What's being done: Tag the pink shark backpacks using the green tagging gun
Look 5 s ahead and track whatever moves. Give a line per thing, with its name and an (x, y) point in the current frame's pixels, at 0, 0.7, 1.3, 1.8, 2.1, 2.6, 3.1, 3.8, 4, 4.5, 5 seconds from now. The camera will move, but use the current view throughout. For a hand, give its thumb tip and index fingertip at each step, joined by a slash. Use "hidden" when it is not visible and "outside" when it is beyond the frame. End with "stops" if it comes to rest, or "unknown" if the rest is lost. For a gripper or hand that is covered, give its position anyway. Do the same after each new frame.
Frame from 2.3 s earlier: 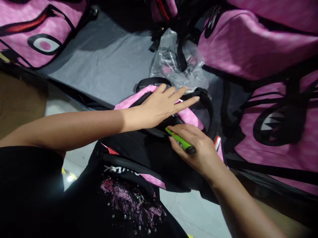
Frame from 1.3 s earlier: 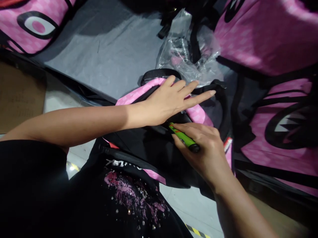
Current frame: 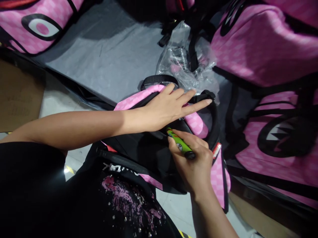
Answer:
green tagging tool: (181, 143) (166, 137) (166, 137) (161, 136) (157, 135) (157, 133) (160, 132) (194, 106) (187, 100) (288, 127) (178, 135)
pink shark backpack with black back panel: (166, 151) (169, 151) (171, 154) (166, 152) (166, 152) (165, 150) (168, 153) (165, 152) (163, 145) (164, 161) (151, 162)
small pink tag: hidden hidden hidden hidden hidden hidden hidden hidden hidden (234, 109) (178, 118)
left hand: (171, 112)/(207, 101) (145, 120)/(187, 85) (146, 106)/(181, 91) (145, 103)/(182, 90) (145, 103)/(181, 91) (146, 104)/(181, 90) (147, 102)/(180, 89) (127, 110)/(158, 96) (127, 108)/(159, 93) (138, 109)/(173, 93) (148, 130)/(155, 114)
right hand: (169, 138)/(170, 132) (158, 135)/(160, 128) (154, 132)/(156, 126) (150, 131)/(153, 124) (149, 130)/(151, 124) (150, 130)/(152, 123) (150, 129)/(151, 122) (198, 106)/(190, 100) (190, 101)/(185, 94) (249, 118)/(234, 112) (187, 140)/(171, 132)

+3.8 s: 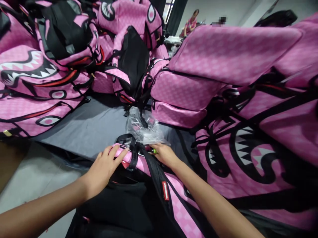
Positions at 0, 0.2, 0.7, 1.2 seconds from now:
green tagging tool: (155, 151) (150, 148) (181, 159) (147, 178)
pink shark backpack with black back panel: (142, 198) (139, 192) (141, 210) (131, 215)
small pink tag: hidden hidden (161, 153) (143, 163)
left hand: (106, 165)/(126, 150) (107, 163)/(127, 148) (114, 163)/(134, 147) (122, 180)/(125, 164)
right hand: (157, 151)/(151, 147) (151, 148)/(146, 143) (168, 157)/(163, 155) (153, 181)/(142, 177)

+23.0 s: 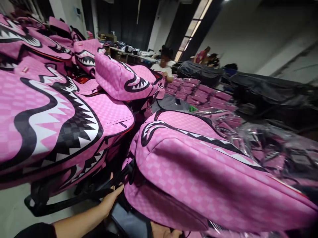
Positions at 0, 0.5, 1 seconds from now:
stack of pink shark backpacks: (204, 182) (188, 150) hidden
left hand: (121, 189)/(120, 182) (153, 174)/(145, 169) unknown

